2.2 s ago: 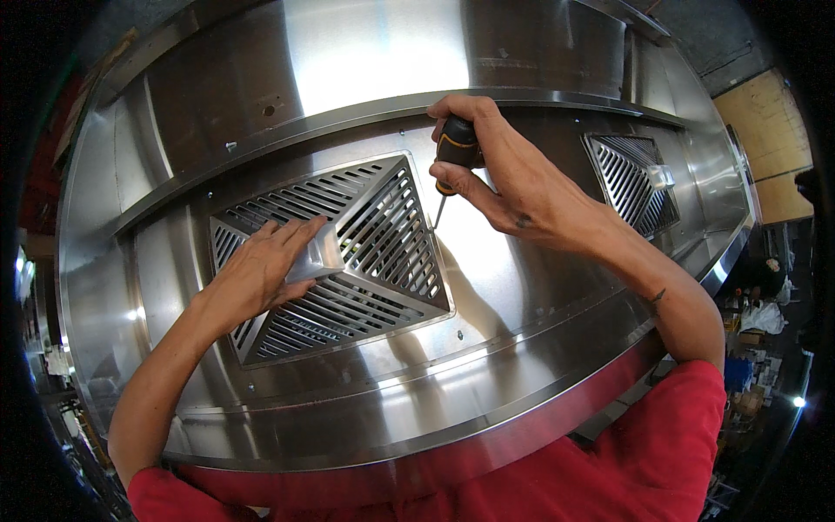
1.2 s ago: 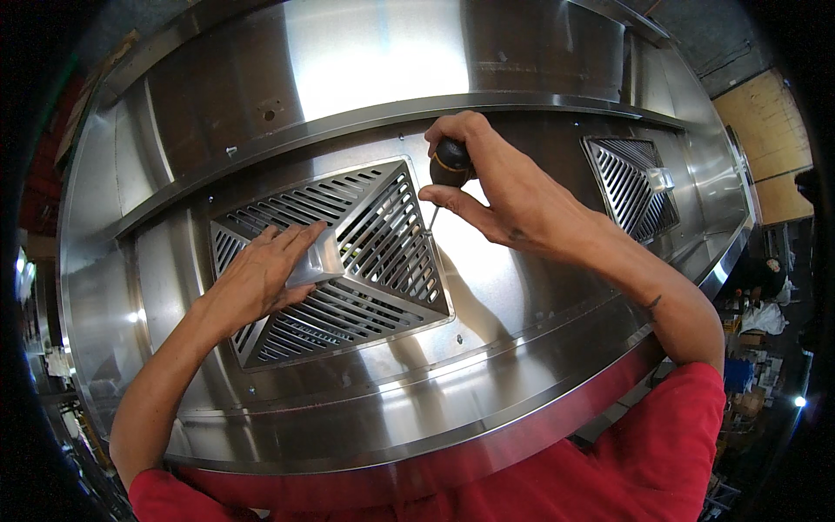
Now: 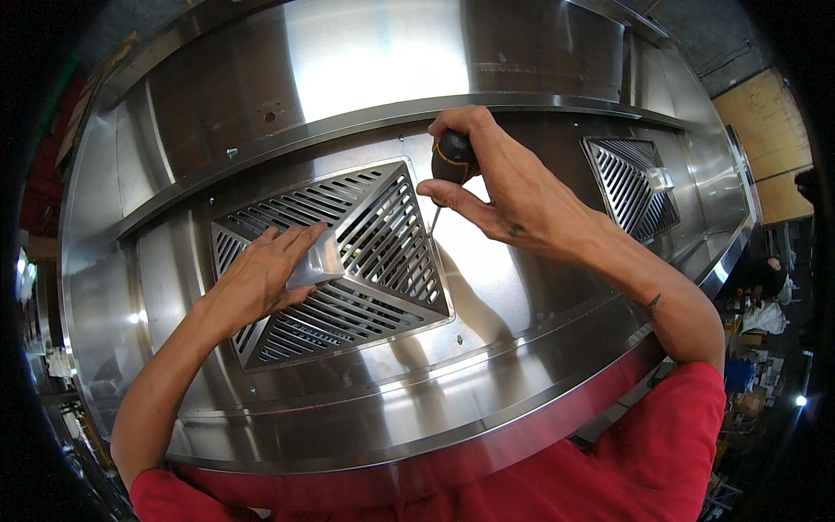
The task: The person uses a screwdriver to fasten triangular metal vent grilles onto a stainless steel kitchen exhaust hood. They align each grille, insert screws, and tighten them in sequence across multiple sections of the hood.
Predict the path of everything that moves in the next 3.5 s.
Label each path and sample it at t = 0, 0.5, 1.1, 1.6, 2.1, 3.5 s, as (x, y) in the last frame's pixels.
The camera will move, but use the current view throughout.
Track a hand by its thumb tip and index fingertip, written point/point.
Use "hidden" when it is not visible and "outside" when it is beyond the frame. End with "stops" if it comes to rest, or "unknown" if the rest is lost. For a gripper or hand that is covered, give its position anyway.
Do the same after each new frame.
black and orange screwdriver: (449, 174) (437, 224) (463, 207) (465, 187) (459, 181) (468, 177)
left hand: (306, 294)/(319, 223) (304, 293)/(319, 224) (306, 292)/(317, 223) (309, 296)/(318, 223) (464, 232)/(448, 164) (463, 221)/(469, 146)
right hand: (428, 195)/(438, 134) (430, 253)/(422, 201) (457, 198)/(482, 160) (449, 206)/(488, 163) (446, 207)/(484, 160) (458, 208)/(475, 161)

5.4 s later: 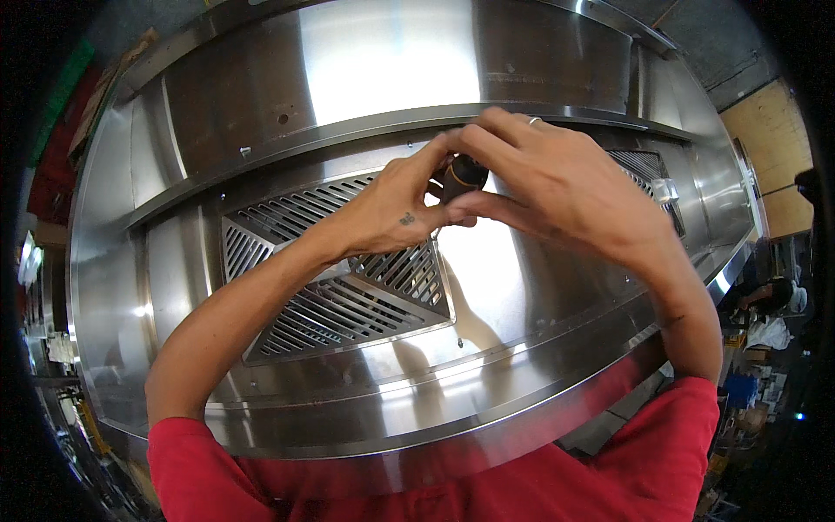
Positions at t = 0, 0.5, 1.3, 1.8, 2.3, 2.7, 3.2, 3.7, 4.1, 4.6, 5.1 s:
black and orange screwdriver: (462, 179) (475, 183) (479, 179) (485, 183) (392, 41) (221, 105) (225, 104) (173, 128) (156, 135) (143, 154) (178, 160)
left hand: (471, 219)/(469, 154) (470, 206)/(469, 177) (469, 222)/(470, 206) (478, 219)/(475, 199) (349, 137)/(343, 113) (183, 201)/(174, 196) (195, 196)/(185, 186) (173, 176)/(155, 167) (169, 175)/(146, 164) (168, 183)/(156, 177) (183, 230)/(188, 214)
right hand: (480, 198)/(462, 154) (480, 212)/(498, 167) (479, 194)/(503, 162) (473, 205)/(506, 165) (411, 1)/outside (296, 120)/(295, 111) (260, 118)/(263, 111) (191, 123)/(190, 127) (174, 140)/(172, 146) (141, 156)/(152, 120) unknown

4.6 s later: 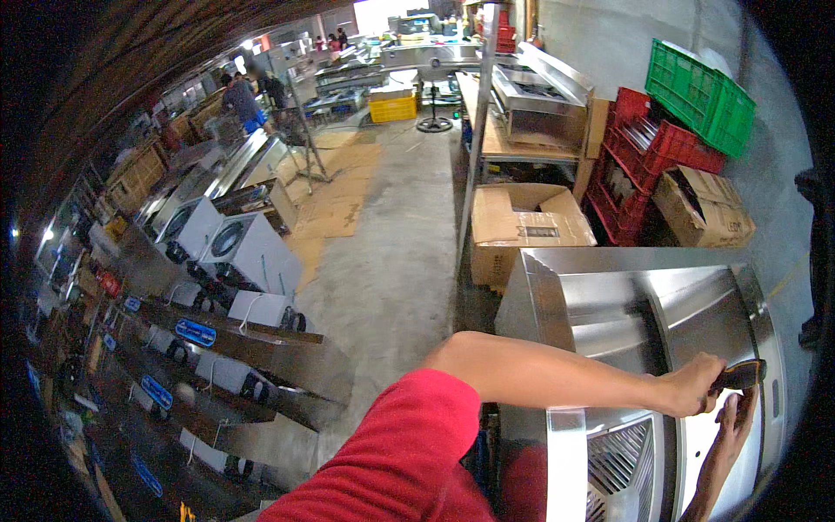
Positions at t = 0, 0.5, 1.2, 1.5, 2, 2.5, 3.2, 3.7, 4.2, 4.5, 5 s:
black and orange screwdriver: (728, 378) (723, 442) outside outside (715, 485) (684, 434) (672, 431) (665, 440) (685, 462) (688, 490) (688, 501)
small silver screw: hidden hidden (658, 458) (656, 456) (654, 441) (616, 430) (600, 429) hidden hidden hidden hidden
left hand: (704, 400)/(709, 384) (682, 430)/(684, 423) (651, 458)/(658, 457) (650, 459)/(657, 458) (649, 444)/(657, 443) (609, 430)/(614, 433) (609, 419)/(606, 421) (636, 426)/(633, 421) (593, 433)/(605, 431) (599, 426)/(604, 425) (591, 413)/(596, 422)

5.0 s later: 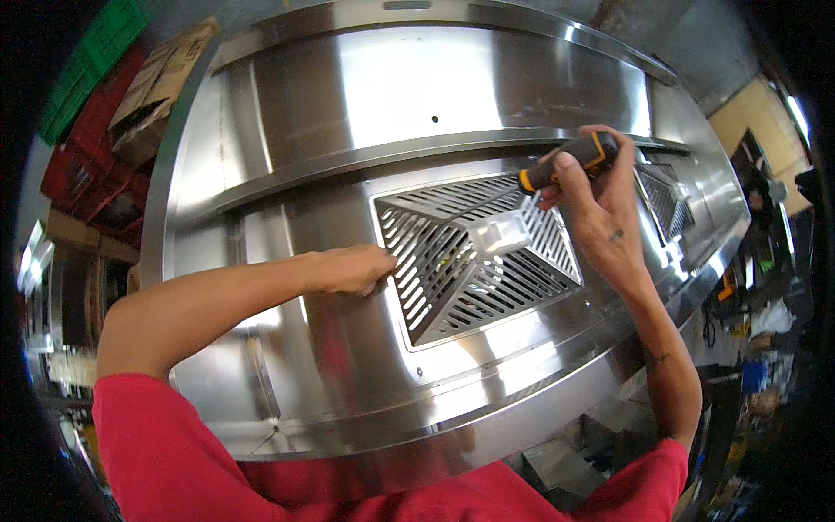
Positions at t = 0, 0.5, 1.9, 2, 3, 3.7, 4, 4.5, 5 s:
black and orange screwdriver: (538, 176) (560, 156) (573, 152) (571, 153) (558, 179) (487, 220) (458, 218) (445, 223) (427, 238)
small silver screw: hidden (410, 205) (409, 178) (407, 176) (420, 226) (391, 274) (372, 273) (366, 275) (357, 277)
left hand: (368, 285)/(379, 273) (404, 187)/(410, 186) (405, 172)/(415, 174) (404, 174)/(415, 174) (366, 202)/(364, 198) (387, 197)/(390, 201) (386, 198)/(384, 196) (387, 196)/(385, 198) (381, 199)/(384, 200)
right hand: (556, 157)/(579, 132) (600, 131)/(615, 115) (628, 136)/(636, 128) (623, 134)/(635, 132) (600, 146)/(608, 133) (499, 197)/(534, 150) (463, 198)/(498, 147) (449, 210)/(481, 160) (429, 242)/(455, 180)

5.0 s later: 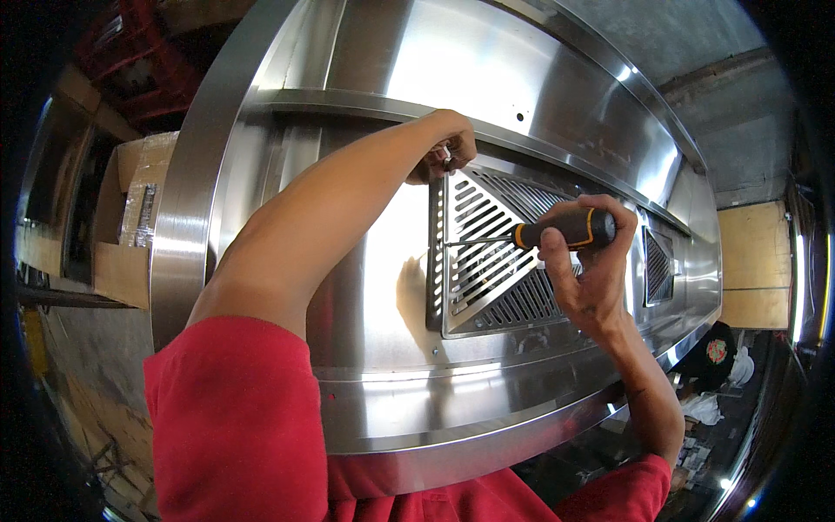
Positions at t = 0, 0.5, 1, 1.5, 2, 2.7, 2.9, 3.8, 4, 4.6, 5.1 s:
black and orange screwdriver: (538, 235) (505, 242) (482, 280) (464, 312) (478, 233) (483, 229) (479, 236) (477, 226) (477, 223) (494, 223) (496, 221)
pyramid-shaped slotted steel grille: (522, 253) (516, 252) (507, 243) (510, 245) (500, 249) (530, 299) stops
small silver screw: (444, 244) (431, 244) (427, 246) (430, 241) (419, 244) hidden hidden hidden hidden hidden hidden
left hand: (444, 167)/(445, 170) (449, 162)/(446, 167) (459, 168)/(465, 165) (459, 168)/(463, 168) (456, 166)/(457, 165) (453, 247)/(464, 237) (461, 261)/(473, 251) (427, 271)/(448, 255) (440, 263)/(461, 248) (450, 250)/(467, 246) (442, 263)/(466, 251)
right hand: (539, 239)/(585, 197) (497, 260)/(519, 214) (477, 313)/(478, 269) (482, 335)/(459, 310) (470, 253)/(493, 212) (494, 267)/(502, 212) (509, 259)/(510, 230) (459, 252)/(476, 234) (477, 263)/(471, 232) (487, 260)/(489, 223) (475, 267)/(490, 228)

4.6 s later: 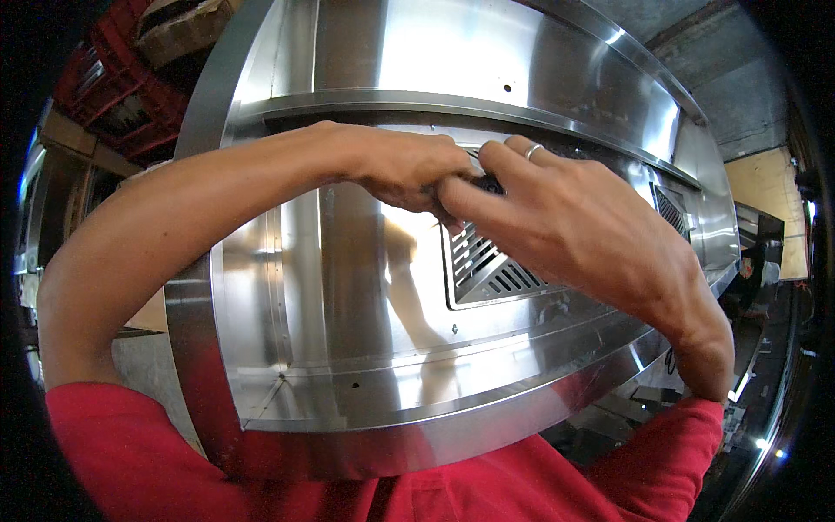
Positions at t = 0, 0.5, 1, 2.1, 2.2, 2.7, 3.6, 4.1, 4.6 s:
black and orange screwdriver: (480, 183) (482, 182) (476, 189) (448, 199) (449, 206) (453, 202) (479, 232) (464, 226) (477, 204)
left hand: (443, 218)/(460, 212) (438, 232)/(461, 218) (449, 227)/(461, 214) (435, 226)/(445, 214) (432, 237)/(443, 225) (442, 232)/(449, 220) (455, 232)/(474, 223) (429, 135)/(466, 130) (438, 127)/(462, 124)
right hand: (475, 218)/(470, 181) (463, 226)/(472, 185) (467, 234)/(479, 186) (449, 218)/(470, 175) (436, 226)/(481, 187) (471, 243)/(497, 209) (496, 241)/(495, 212) (508, 241)/(479, 220) (519, 219)/(500, 203)

